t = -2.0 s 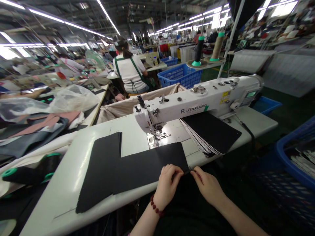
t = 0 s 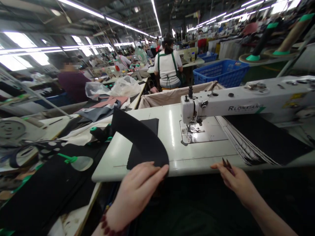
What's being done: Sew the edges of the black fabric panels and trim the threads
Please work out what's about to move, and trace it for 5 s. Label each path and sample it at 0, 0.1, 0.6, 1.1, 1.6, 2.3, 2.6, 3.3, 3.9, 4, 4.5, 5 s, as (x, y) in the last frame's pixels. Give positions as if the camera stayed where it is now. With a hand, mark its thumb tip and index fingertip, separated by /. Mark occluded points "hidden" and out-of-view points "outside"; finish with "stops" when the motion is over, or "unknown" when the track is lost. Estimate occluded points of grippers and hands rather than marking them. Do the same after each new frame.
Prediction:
black fabric panel with beige backing: (145, 139) (162, 152) (186, 172) (189, 188) (186, 182) (179, 180) (177, 180) (173, 175) (186, 178) (187, 179) (153, 159) (152, 166)
red-handled thread snips: (227, 166) (217, 171) (210, 181) (220, 185) (230, 185) (235, 186) (229, 162) (207, 126) (216, 165) (217, 165) (214, 175) (218, 171)
left hand: (155, 183)/(167, 171) (179, 191)/(190, 180) (175, 182)/(174, 183) (179, 187)/(182, 179) (179, 185)/(181, 178) (170, 180)/(170, 171) (170, 180)/(168, 171) (170, 183)/(172, 179) (182, 190)/(181, 181) (182, 190)/(181, 183) (149, 166)/(144, 158) (146, 171)/(139, 162)
right hand: (219, 166)/(213, 166) (209, 171)/(203, 172) (203, 182)/(203, 180) (211, 186)/(204, 181) (217, 182)/(207, 177) (219, 190)/(214, 186) (217, 162)/(210, 166) (203, 123)/(199, 129) (202, 168)/(204, 169) (203, 169)/(204, 168) (202, 178)/(205, 182) (205, 174)/(208, 179)

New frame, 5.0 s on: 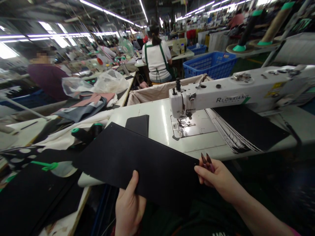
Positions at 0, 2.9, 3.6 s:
black fabric panel with beige backing: (140, 165) (143, 182) (149, 180)
red-handled thread snips: (207, 163) (198, 121) (198, 120)
left hand: (134, 171)/(127, 163) (161, 167)/(166, 168) (167, 169)/(171, 170)
right hand: (195, 167)/(198, 171) (191, 116)/(189, 122) (189, 117)/(191, 121)

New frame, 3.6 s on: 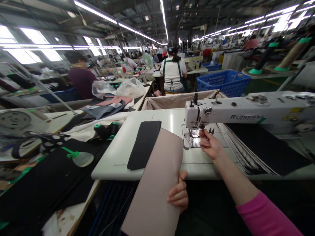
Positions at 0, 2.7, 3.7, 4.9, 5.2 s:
black fabric panel with beige backing: (157, 184) (117, 149) stops
black fabric panel with beige backing: (270, 148) (191, 176) (185, 168) (185, 163) (184, 163)
red-handled thread snips: (211, 132) hidden (194, 145) stops
left hand: (176, 176)/(180, 178) (180, 168)/(182, 153) (190, 149)/(191, 138) stops

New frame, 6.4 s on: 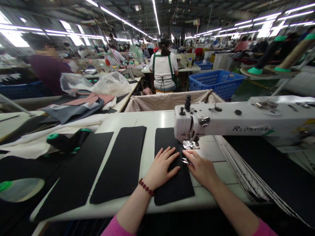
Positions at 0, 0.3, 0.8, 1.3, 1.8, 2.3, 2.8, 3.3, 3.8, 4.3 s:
black fabric panel with beige backing: (172, 163) (171, 153) (169, 143) (167, 137) (166, 132) (166, 130) (166, 129) (165, 128) (166, 127) (165, 174)
red-handled thread snips: (187, 161) (187, 161) (187, 161) (186, 161) (187, 161) (188, 161) (187, 162) (187, 161) (189, 161) (197, 159)
right hand: (190, 162)/(184, 151) (190, 163)/(184, 151) (190, 162)/(184, 151) (191, 163)/(184, 151) (191, 163)/(184, 151) (191, 163)/(184, 152) (191, 163)/(184, 152) (191, 163)/(184, 152) (191, 162)/(185, 153) (196, 160)/(190, 150)

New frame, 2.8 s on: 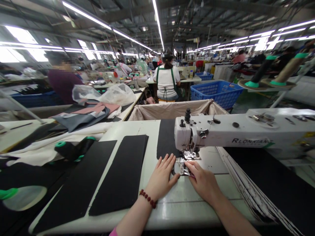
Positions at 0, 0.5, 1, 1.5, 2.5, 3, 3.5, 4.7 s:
black fabric panel with beige backing: (167, 138) (167, 137) (167, 136) (165, 184) outside (175, 218) (169, 193) (167, 198)
red-handled thread snips: (188, 173) (189, 172) (190, 173) (199, 171) outside outside outside (225, 222)
left hand: (179, 175)/(178, 157) (178, 174)/(176, 155) (177, 169)/(173, 153) (190, 235)/(194, 200) (132, 234)/(135, 196) (105, 229)/(109, 211) (155, 218)/(163, 213) outside/(200, 216)
right hand: (193, 175)/(185, 163) (193, 174)/(185, 163) (193, 174)/(187, 163) (197, 171)/(192, 161) outside outside outside/(236, 225) (224, 233)/(221, 214)

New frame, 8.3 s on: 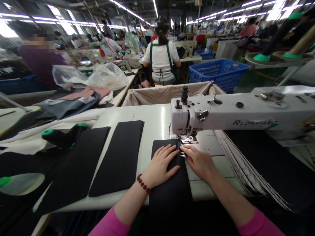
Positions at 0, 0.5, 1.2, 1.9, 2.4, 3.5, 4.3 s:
black fabric panel with beige backing: (170, 187) (171, 186) (169, 184) (168, 174) (168, 158) (164, 132) (163, 123)
left hand: (179, 167)/(181, 152) (179, 168)/(181, 152) (178, 165)/(180, 151) (176, 164)/(180, 152) (175, 163)/(179, 152) (174, 161)/(178, 150) (176, 156)/(176, 142)

